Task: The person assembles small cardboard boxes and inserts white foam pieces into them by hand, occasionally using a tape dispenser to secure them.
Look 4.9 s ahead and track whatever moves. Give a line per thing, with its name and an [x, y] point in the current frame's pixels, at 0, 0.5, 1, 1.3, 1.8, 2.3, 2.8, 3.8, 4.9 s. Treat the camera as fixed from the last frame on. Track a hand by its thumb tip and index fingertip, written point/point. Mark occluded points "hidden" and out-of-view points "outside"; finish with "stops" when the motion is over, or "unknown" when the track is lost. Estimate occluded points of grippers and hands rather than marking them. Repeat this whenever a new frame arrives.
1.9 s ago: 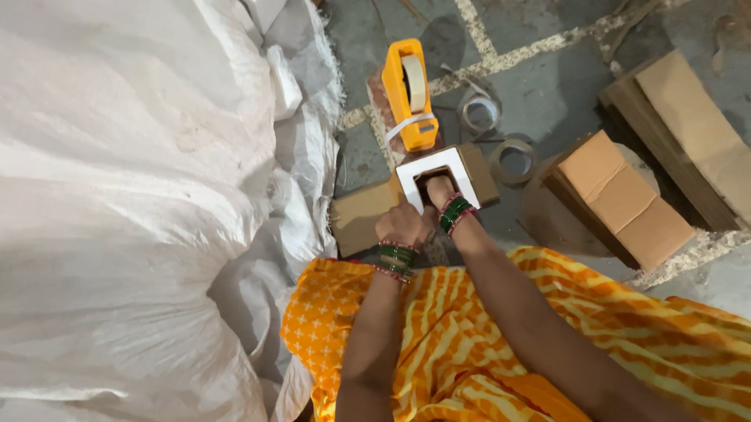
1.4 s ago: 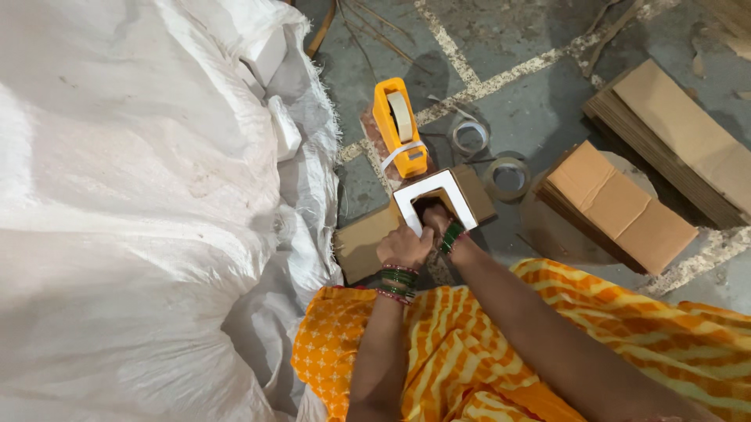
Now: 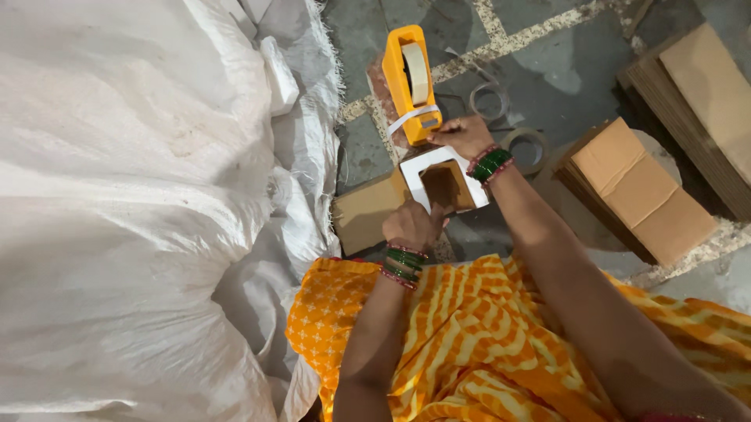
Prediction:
assembled cardboard box with white foam lining: [444, 183] [441, 185] [442, 190] [444, 189] [467, 199] [457, 187] [486, 229] hidden hidden
creased orange-brown cardboard sheet: [637, 191] [637, 191] [637, 191] [637, 191] [637, 191] [637, 191] [637, 191] [637, 191] [674, 83]
left hand: [443, 207]/[423, 220] [432, 205]/[415, 216] [434, 211]/[412, 212] [434, 209]/[415, 213] [441, 222]/[419, 223] [411, 220]/[393, 201] [394, 223]/[380, 198] [384, 215]/[370, 194] [387, 217]/[375, 198]
right hand: [434, 138]/[438, 136] [429, 139]/[440, 132] [436, 146]/[448, 137] [445, 152]/[447, 152] [483, 162]/[475, 146] [471, 223]/[481, 116] [512, 242]/[486, 205] [454, 275]/[434, 244] [621, 84]/[670, 26]

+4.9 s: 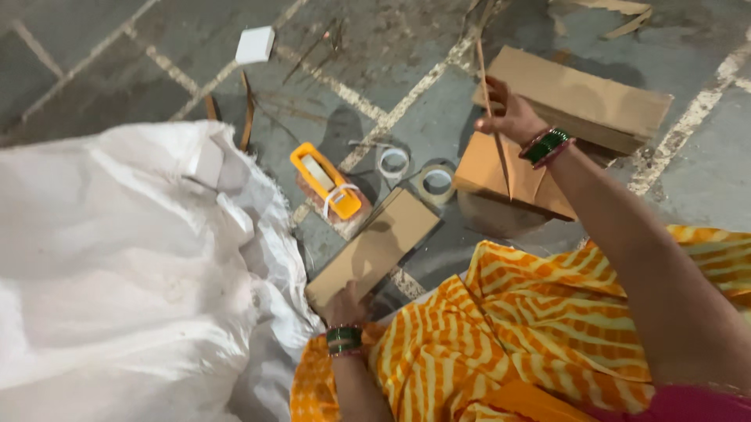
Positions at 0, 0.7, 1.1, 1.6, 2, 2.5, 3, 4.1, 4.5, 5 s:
white U-shaped foam piece: hidden hidden hidden hidden hidden hidden [239, 387] [369, 275] [387, 271] [371, 262]
long brown cardboard strip: [374, 250] [374, 250] [374, 250] [374, 250] [374, 250] [374, 250] [374, 250] [401, 257] [405, 255] [387, 271]
creased orange-brown cardboard sheet: [494, 122] [529, 193] [544, 200] stops
left hand: [372, 297]/[357, 285] [384, 310]/[367, 301] [305, 323]/[286, 324] outside [204, 420]/outside [207, 370]/[212, 373] outside/[227, 410] [379, 309]/[379, 305] [377, 311]/[359, 279] [375, 292]/[340, 280]
right hand: [471, 132]/[488, 80] [520, 234]/[503, 166] [441, 287]/[409, 252] [438, 316]/[405, 288] [437, 315]/[411, 284] [442, 330]/[418, 297] [424, 309]/[414, 287] [436, 241]/[438, 239] [431, 245]/[444, 229] [430, 246]/[442, 220]

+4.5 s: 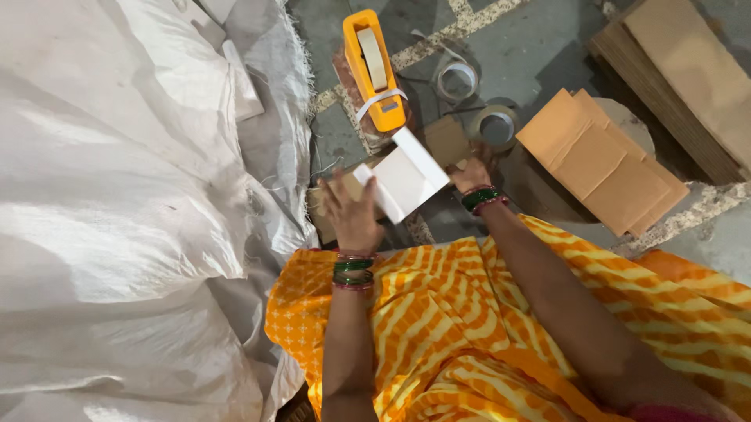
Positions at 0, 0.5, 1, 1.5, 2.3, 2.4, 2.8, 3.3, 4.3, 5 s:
white U-shaped foam piece: [402, 177] [389, 162] [371, 169] [394, 168] [412, 160] [410, 155] [406, 157] [406, 191] [400, 183] [402, 189]
long brown cardboard strip: [417, 166] [394, 177] [391, 173] [402, 167] [402, 167] [402, 167] [402, 167] [406, 205] stops
creased orange-brown cardboard sheet: [598, 162] [598, 162] [598, 162] [598, 162] [598, 162] [598, 162] [598, 162] [598, 162] [587, 155] [480, 131]
left hand: [377, 213]/[371, 175] [382, 194]/[351, 168] [362, 198]/[333, 170] [396, 195]/[359, 171] [356, 188]/[340, 186] [350, 184]/[334, 178] [376, 183]/[372, 163] [408, 214]/[406, 171] [405, 220]/[391, 161] [417, 221]/[393, 166]
right hand: [447, 166]/[465, 154] [446, 166]/[470, 144] [455, 159]/[470, 147] [425, 164]/[430, 155] [431, 169]/[444, 146] [433, 162]/[453, 139] [430, 159]/[442, 137] [428, 173]/[406, 151] [560, 191]/[581, 126] [496, 153]/[456, 116]

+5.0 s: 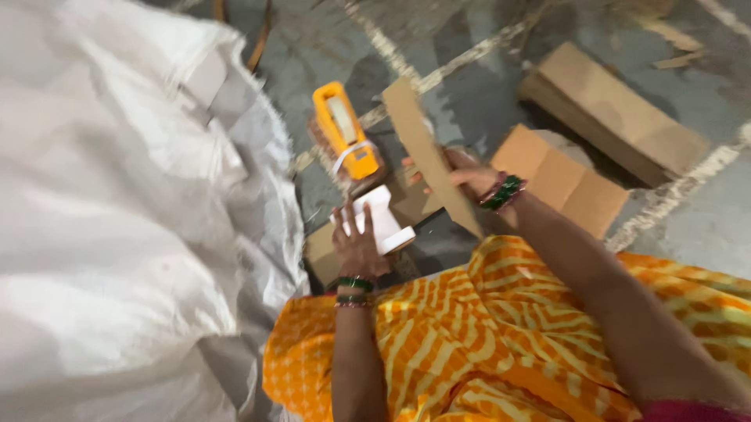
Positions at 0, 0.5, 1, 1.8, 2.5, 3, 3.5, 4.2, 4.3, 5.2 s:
white U-shaped foam piece: [375, 223] [373, 244] [353, 252] [332, 230] [331, 223] [353, 215] [368, 226] [376, 230] [374, 231] [381, 239]
long brown cardboard strip: [381, 232] [391, 262] [384, 279] [379, 246] [370, 235] [371, 234] [372, 233] [378, 238] [377, 238] [382, 244]
creased orange-brown cardboard sheet: [432, 158] [379, 209] [383, 228] [369, 231] [373, 239] [372, 240] [368, 235] [372, 234] [371, 234] [379, 241]
left hand: [394, 252]/[364, 202] [386, 259]/[367, 211] [345, 230]/[334, 206] [338, 226]/[325, 212] [346, 231]/[325, 224] [362, 247]/[352, 240] [362, 244]/[347, 238] [357, 245]/[340, 247] [357, 236]/[341, 236] [361, 245]/[347, 242]
right hand: [449, 176]/[413, 150] [402, 208]/[407, 197] [395, 219]/[401, 202] [379, 211]/[380, 206] [377, 221]/[377, 213] [375, 216]/[374, 208] [382, 232]/[377, 220] [385, 212]/[383, 205] [386, 212]/[385, 204] [401, 222]/[404, 218]

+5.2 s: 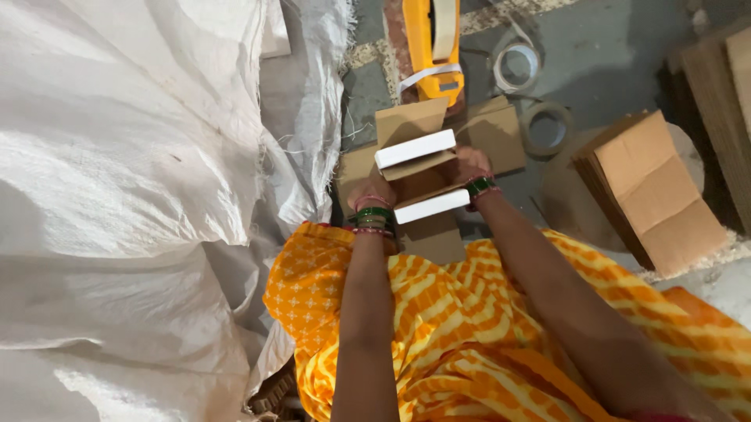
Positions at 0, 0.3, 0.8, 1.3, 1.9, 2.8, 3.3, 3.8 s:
white U-shaped foam piece: [422, 177] [420, 164] [431, 166] [436, 168] [426, 151] stops
long brown cardboard strip: [421, 183] [420, 172] [426, 165] [432, 167] [427, 159] [425, 157] [424, 159] [426, 163]
creased orange-brown cardboard sheet: [424, 181] [422, 166] [432, 169] [438, 172] [437, 158] stops
left hand: [402, 177]/[386, 169] [387, 172]/[381, 168] [401, 181]/[388, 175] [411, 161]/[381, 99] [436, 151]/[426, 116] [437, 152]/[426, 108] [417, 153]/[418, 105] [428, 157]/[422, 113]
right hand: [448, 165]/[452, 161] [462, 174]/[459, 172] [463, 187]/[474, 158] [452, 204]/[465, 176] [434, 197]/[452, 174] [449, 57]/[451, 56] [456, 144]/[458, 144] [458, 139]/[462, 127]

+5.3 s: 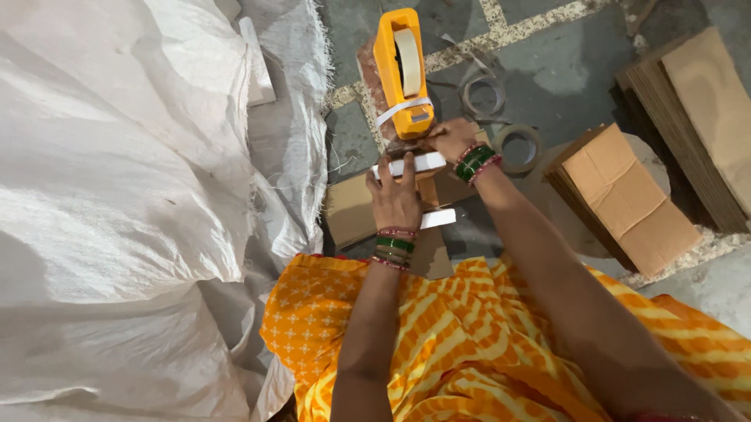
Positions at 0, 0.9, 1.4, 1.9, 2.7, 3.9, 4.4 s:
white U-shaped foam piece: [415, 192] [420, 195] [440, 187] [425, 185] [425, 184] [435, 194] [436, 202]
long brown cardboard strip: [422, 213] [424, 217] [446, 218] [435, 217] [436, 217] [442, 227] [445, 231]
left hand: [408, 191]/[408, 153] [412, 188]/[413, 155] [418, 167]/[406, 148] [390, 107]/[391, 106] [411, 184]/[404, 184] [416, 145]/[411, 142] [394, 167]/[378, 174]
right hand: [429, 133]/[430, 125] [439, 179]/[428, 149] [455, 154]/[447, 147] [449, 157]/[432, 124] [444, 157]/[436, 147] [455, 165]/[444, 154] [453, 174]/[444, 161]

